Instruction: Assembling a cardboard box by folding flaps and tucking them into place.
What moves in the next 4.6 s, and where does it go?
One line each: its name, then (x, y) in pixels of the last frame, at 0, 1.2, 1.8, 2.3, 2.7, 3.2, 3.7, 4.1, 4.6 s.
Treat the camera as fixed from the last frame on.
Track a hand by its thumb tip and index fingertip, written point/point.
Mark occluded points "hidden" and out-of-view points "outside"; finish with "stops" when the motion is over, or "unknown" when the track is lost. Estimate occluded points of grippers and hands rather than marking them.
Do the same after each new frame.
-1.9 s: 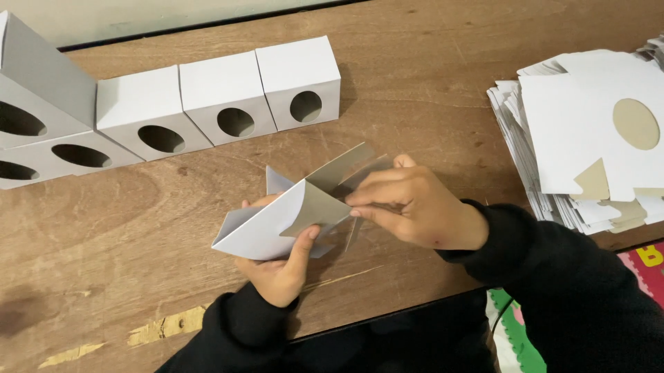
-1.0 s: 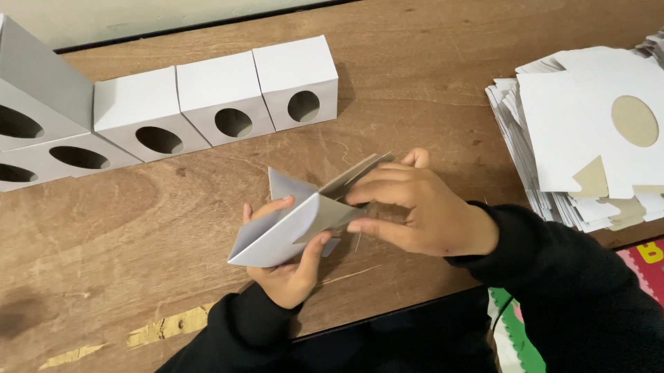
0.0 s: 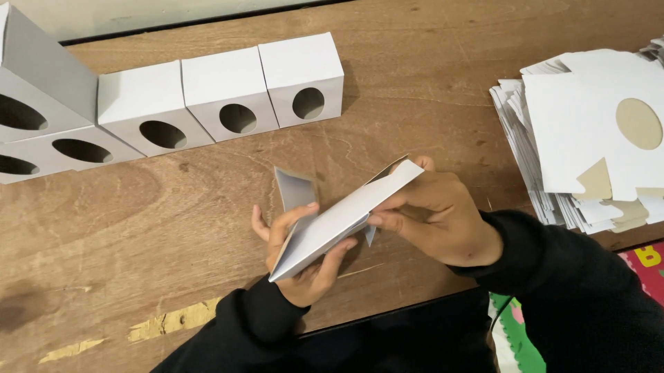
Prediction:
white cardboard box blank: (334, 222) (348, 222) (340, 225) (320, 229) (317, 225) (305, 218) (301, 213) (297, 206) (298, 203)
left hand: (352, 238)/(328, 236) (339, 243)/(330, 248) (344, 242)/(336, 250) (333, 242)/(307, 242) (325, 241)/(305, 237) (318, 236)/(290, 217) (312, 235)/(285, 212) (298, 232)/(271, 213) (294, 232)/(278, 216)
right hand: (371, 219)/(367, 220) (389, 225)/(379, 223) (378, 221)/(375, 221) (363, 219)/(362, 217) (359, 210)/(367, 218) (355, 208)/(360, 214) (360, 210)/(354, 197) (382, 237)/(381, 216) (360, 218)/(365, 208)

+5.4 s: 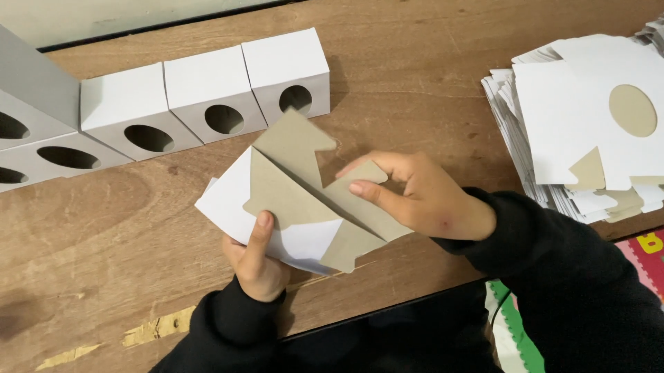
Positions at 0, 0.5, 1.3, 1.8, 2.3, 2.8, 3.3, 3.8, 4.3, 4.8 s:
white cardboard box blank: (299, 197) (296, 187) (319, 149) (296, 173) (321, 182) (332, 206) (343, 227) (347, 229) (352, 249) (352, 254)
left hand: (260, 204)/(253, 187) (271, 195)/(239, 194) (297, 206)/(276, 177) (304, 214)/(288, 199) (340, 228)/(335, 222) (319, 215)/(323, 205) (343, 234)/(340, 221) (372, 257)/(350, 215) (381, 278)/(349, 235) (381, 280)/(349, 244)
right hand: (349, 180)/(338, 173) (352, 175)/(339, 167) (354, 202)/(371, 105) (343, 176)/(350, 122) (368, 194)/(350, 172) (371, 194)/(363, 177) (377, 196)/(371, 169) (382, 197)/(376, 179) (386, 212)/(367, 204) (381, 225)/(373, 224)

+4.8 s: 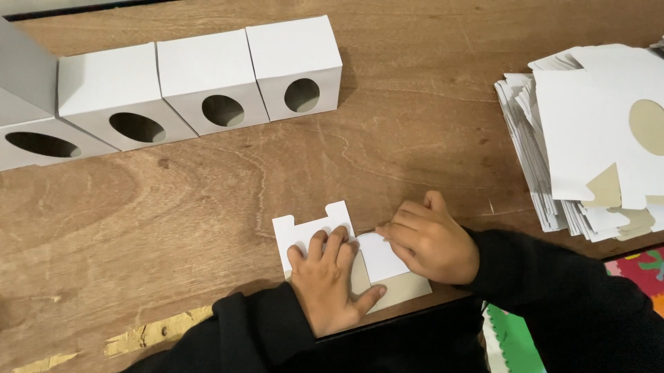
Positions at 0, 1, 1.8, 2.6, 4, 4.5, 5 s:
white cardboard box blank: (356, 262) (357, 261) (357, 261) (356, 265) (316, 262) (290, 261) (282, 253)
left hand: (385, 291)/(352, 251) (385, 290)/(374, 233) (387, 289)/(372, 230) (388, 291)/(372, 231) (395, 308)/(394, 272) (375, 258)/(363, 255) (373, 245)/(355, 247)
right hand: (387, 233)/(379, 232) (401, 223)/(401, 234) (407, 227)/(428, 240) (396, 240)/(403, 233) (393, 287)/(405, 281) (385, 257)/(382, 265) (379, 248)/(379, 255)

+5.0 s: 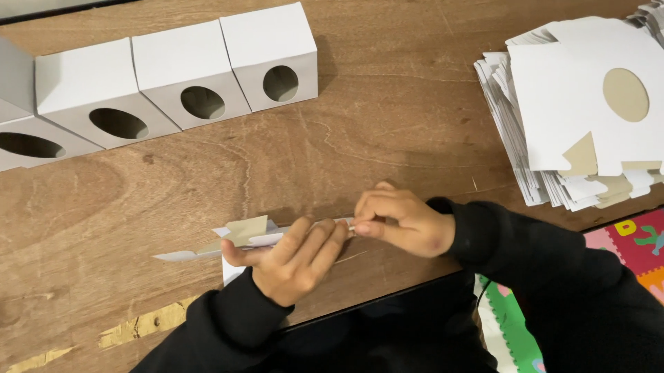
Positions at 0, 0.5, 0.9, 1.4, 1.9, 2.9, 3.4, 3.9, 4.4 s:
white cardboard box blank: (265, 238) (243, 230) (241, 228) (270, 239) (282, 244) (291, 257) (294, 249) stops
left hand: (354, 226)/(337, 229) (303, 204)/(311, 197) (297, 209)/(308, 198) (357, 261)/(346, 236) (331, 245)/(332, 252) (337, 310)/(304, 298) (303, 239)/(324, 282) (369, 276)/(297, 281) (336, 281)/(313, 276)
right hand: (359, 228)/(361, 235) (328, 200)/(323, 202) (325, 202)/(318, 201) (352, 254)/(353, 236) (364, 263)/(364, 248) (355, 256)/(351, 246) (359, 247)/(352, 240) (362, 240)/(341, 242) (350, 242)/(338, 233)

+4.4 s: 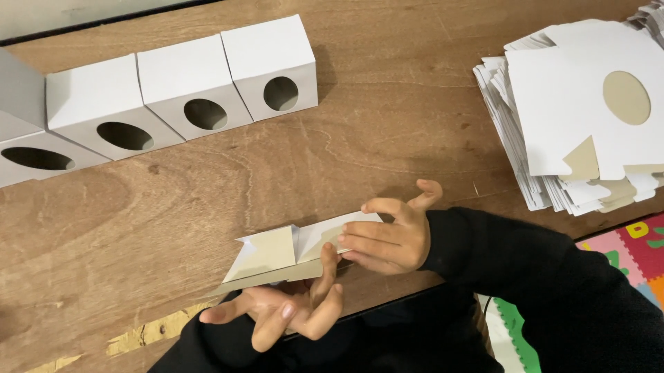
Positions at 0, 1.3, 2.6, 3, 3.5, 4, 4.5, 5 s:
white cardboard box blank: (300, 253) (300, 259) (278, 249) (278, 255) (277, 255) (277, 249) (279, 254) (288, 260)
left hand: (339, 285)/(316, 281) (321, 259)/(325, 275) (348, 253)/(345, 253) (353, 246)/(347, 246) (345, 253)/(342, 265) (340, 245)/(336, 247) (340, 262)/(322, 245) (346, 269)/(322, 251)
right hand: (352, 247)/(341, 238) (383, 266)/(361, 251) (359, 260)/(353, 254) (365, 252)/(359, 255) (363, 258)/(359, 254) (361, 249)/(362, 251) (362, 254)/(363, 253) (375, 255)/(368, 253)

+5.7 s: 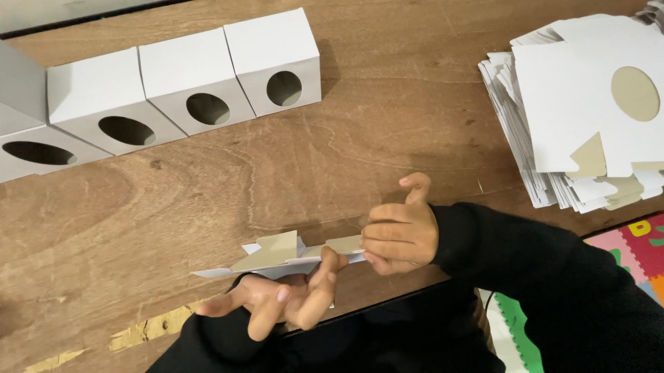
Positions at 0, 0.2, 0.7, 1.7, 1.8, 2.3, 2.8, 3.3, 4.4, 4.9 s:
white cardboard box blank: (295, 257) (294, 260) (295, 258) (301, 250) stops
left hand: (336, 258)/(328, 249) (324, 281)/(312, 268) (317, 261)/(322, 274) (320, 261)/(323, 266) (328, 274)/(322, 256) (342, 259)/(325, 243) (343, 263)/(324, 251) (355, 271)/(330, 240) (353, 265)/(331, 238) (370, 284)/(293, 273)
right hand: (368, 247)/(365, 245) (366, 251)/(364, 247) (363, 250)/(362, 245) (369, 245)/(364, 242) (361, 251)/(364, 245) (381, 251)/(364, 239) (392, 256)/(369, 234) (381, 258)/(366, 245) (362, 253)/(358, 244) (368, 261)/(362, 246)

